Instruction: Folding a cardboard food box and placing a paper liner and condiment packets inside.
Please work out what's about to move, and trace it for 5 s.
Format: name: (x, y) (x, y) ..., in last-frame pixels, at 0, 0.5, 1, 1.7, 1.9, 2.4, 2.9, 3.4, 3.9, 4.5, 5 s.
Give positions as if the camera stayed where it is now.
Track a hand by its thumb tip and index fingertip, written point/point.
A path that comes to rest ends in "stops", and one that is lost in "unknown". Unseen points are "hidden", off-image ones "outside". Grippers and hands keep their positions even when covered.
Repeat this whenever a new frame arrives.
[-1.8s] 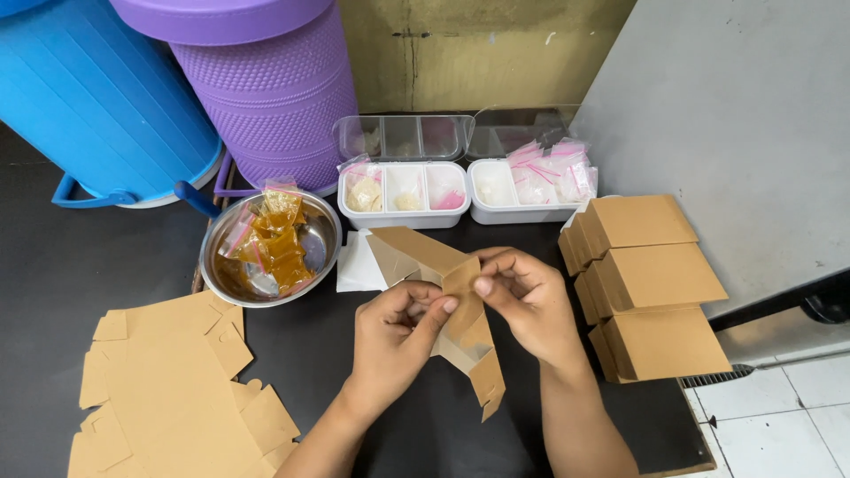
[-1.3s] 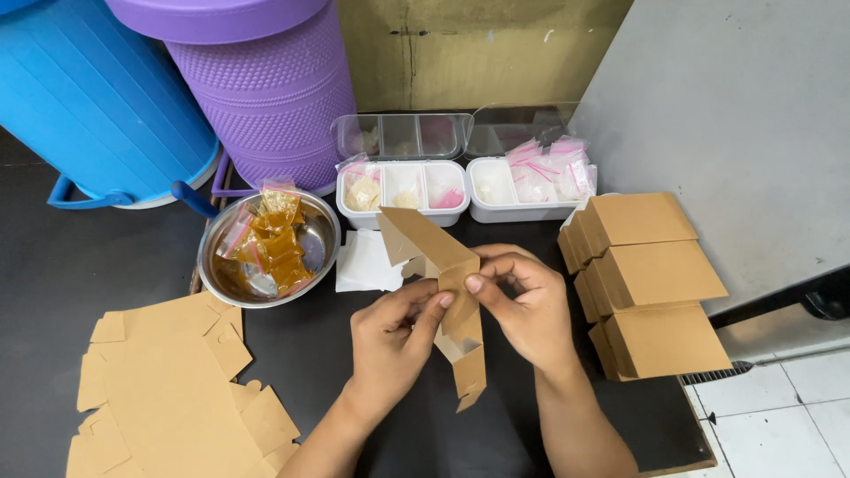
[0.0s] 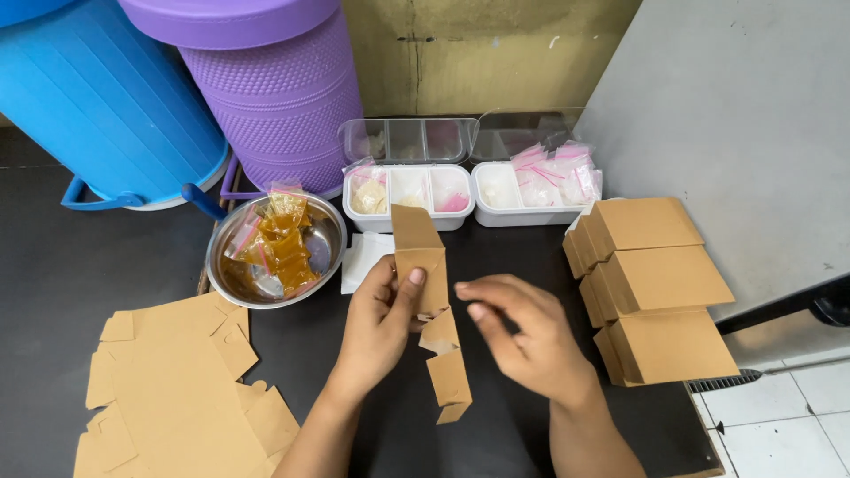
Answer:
brown cardboard food box: (428, 295) (433, 295) (437, 285) (435, 289) (436, 285) (432, 276) (430, 285) (470, 264) (431, 326) (408, 272) (369, 298)
left hand: (418, 273)/(427, 271) (424, 282)/(435, 284) (441, 295)/(442, 271) (449, 306)/(448, 277) (452, 310)/(451, 279) (456, 306)/(461, 291) (454, 309)/(454, 307) (481, 324)/(483, 333) (429, 313)/(444, 287) (409, 311)/(408, 276) (390, 296)/(382, 264)
right hand: (473, 307)/(461, 291) (452, 321)/(461, 315) (465, 295)/(486, 306) (471, 294)/(483, 297) (470, 298)/(495, 288) (469, 290)/(501, 313) (477, 290)/(504, 319) (497, 331)/(523, 214) (450, 346)/(450, 271) (447, 361)/(446, 346) (448, 352)/(470, 355)

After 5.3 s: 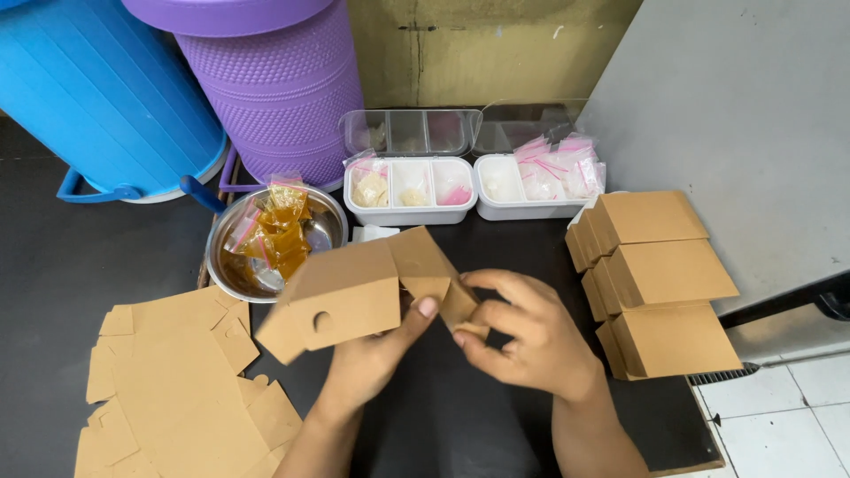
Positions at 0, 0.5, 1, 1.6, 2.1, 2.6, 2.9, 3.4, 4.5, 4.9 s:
brown cardboard food box: (372, 289) (412, 307) (409, 315) (404, 301) (404, 287) (396, 279) (390, 287) (403, 288) (419, 285) (416, 285)
left hand: (428, 303)/(425, 271) (454, 303)/(456, 263) (450, 289)/(450, 253) (450, 300)/(448, 260) (454, 307)/(455, 306) (454, 300)/(445, 275) (450, 297)/(441, 273) (441, 277)/(436, 260) (453, 300)/(451, 294) (458, 316)/(456, 295)
right hand: (457, 328)/(481, 332) (476, 303)/(497, 298) (485, 302)/(501, 297) (480, 285)/(497, 284) (473, 290)/(499, 323) (493, 286)/(493, 276) (474, 284)/(480, 279) (477, 280)/(487, 281) (481, 285)/(494, 275) (483, 301)/(505, 303)

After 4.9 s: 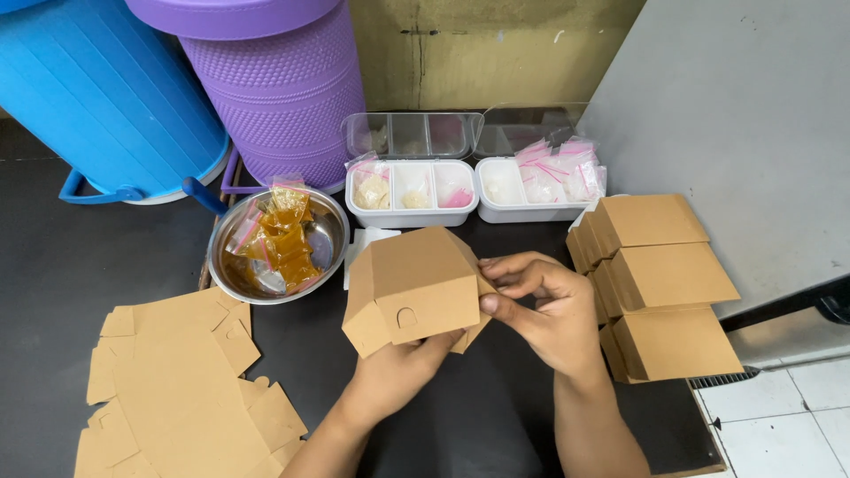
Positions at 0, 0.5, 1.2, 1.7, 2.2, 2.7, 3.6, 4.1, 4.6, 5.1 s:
brown cardboard food box: (418, 285) (406, 283) (456, 287) (403, 276) (406, 285) (396, 297) (386, 309) (408, 300) (400, 256) (443, 256)
left hand: (460, 317)/(458, 295) (448, 322)/(460, 291) (433, 296)/(432, 319) (469, 317)/(456, 320) (474, 319)/(459, 324) (473, 322)/(459, 328) (447, 311)/(446, 305) (442, 318)/(428, 309) (449, 303)/(436, 320) (504, 331)/(491, 319)
right hand: (485, 302)/(507, 304) (463, 341)/(462, 311) (504, 294)/(512, 298) (484, 303)/(491, 297) (482, 308)/(486, 299) (478, 309)/(478, 299) (460, 321)/(461, 302) (449, 345)/(470, 294) (458, 333)/(465, 295) (490, 298)/(515, 254)

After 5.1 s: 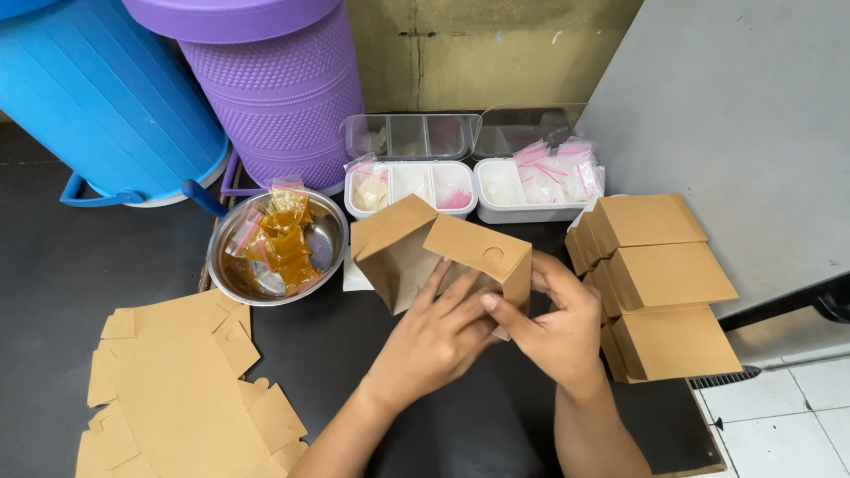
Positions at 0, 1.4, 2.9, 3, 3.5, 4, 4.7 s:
brown cardboard food box: (441, 255) (365, 272) (389, 292) (388, 293) (389, 294) (383, 307) (381, 316)
left hand: (502, 329)/(489, 318) (451, 309)/(452, 285) (462, 310)/(461, 308) (461, 310)/(460, 306) (449, 315)/(442, 279) (457, 322)/(432, 295) (451, 328)/(462, 302)
right hand: (488, 296)/(513, 252) (470, 301)/(473, 296) (483, 299)/(480, 303) (482, 295)/(482, 297) (475, 315)/(481, 293) (489, 308)/(485, 296) (458, 351)/(472, 294)

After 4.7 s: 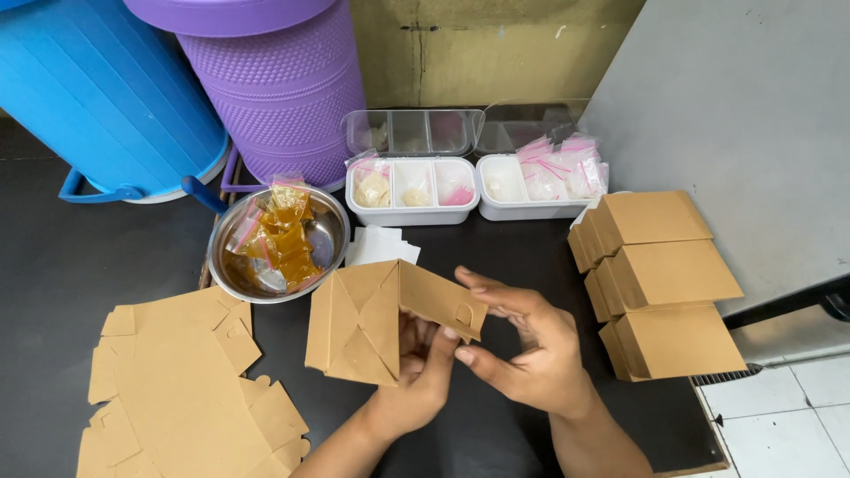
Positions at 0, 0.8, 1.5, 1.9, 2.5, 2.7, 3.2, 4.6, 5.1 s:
brown cardboard food box: (385, 316) (427, 261) (450, 267) (509, 271) (507, 263) (498, 286) (496, 323) (486, 321) (485, 319)
white paper liner: (379, 248) (379, 248) (379, 248) (379, 248) (379, 248) (379, 248) (379, 248) (388, 262) (389, 264)
left hand: (455, 329)/(467, 302) (454, 309)/(471, 278) (393, 272)/(401, 243) (414, 393)/(462, 317) (455, 344)/(442, 247) (443, 342)/(417, 232) (463, 391)/(441, 274) (404, 291)/(404, 277) (373, 273)/(378, 272)
right hand: (463, 352)/(478, 295) (478, 299)/(493, 267) (500, 288)/(500, 250) (564, 243)/(576, 222) (605, 227)/(592, 263) (572, 230)/(575, 272) (518, 254)/(517, 255) (443, 374)/(447, 342) (437, 332)/(462, 332)

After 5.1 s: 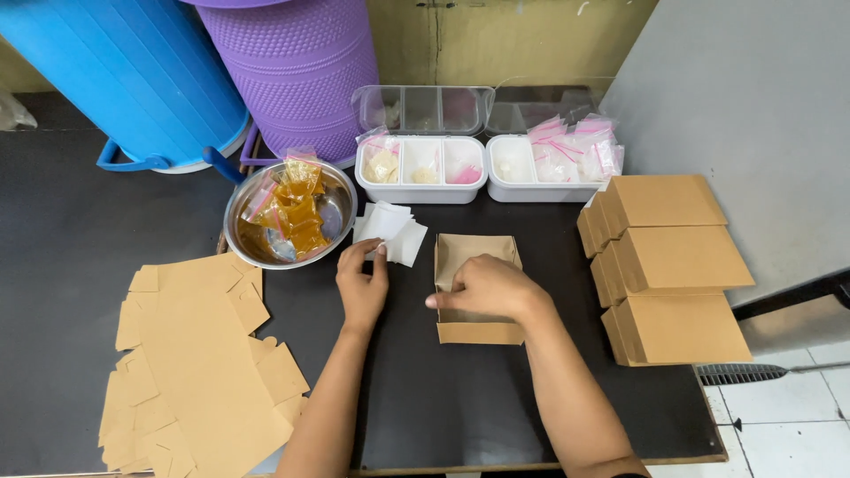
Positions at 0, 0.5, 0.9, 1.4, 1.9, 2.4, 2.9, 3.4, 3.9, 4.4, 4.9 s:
brown cardboard food box: (478, 289) (485, 314) stops
white paper liner: (388, 232) (394, 239) (453, 253) (491, 283) (489, 283) (495, 265) (480, 272) (447, 283) (459, 271) (472, 316) (475, 326)
left hand: (378, 245)/(382, 244) (369, 248)/(377, 246) (425, 221)/(436, 221) (469, 263)/(461, 233) (456, 252)/(463, 226) (477, 261)/(483, 243) (467, 274)/(461, 237) (445, 278)/(447, 271) (438, 271)/(441, 263) (458, 310)/(463, 276) (458, 317)/(469, 286)
right hand: (434, 303)/(461, 305) (447, 264)/(455, 200) (453, 261)/(444, 231) (490, 258)/(491, 248) (517, 254)/(501, 213) (512, 233)/(506, 209) (504, 253)/(494, 213) (483, 275)/(482, 221) (477, 255)/(482, 252) (500, 316)/(504, 292) (496, 332)/(500, 286)

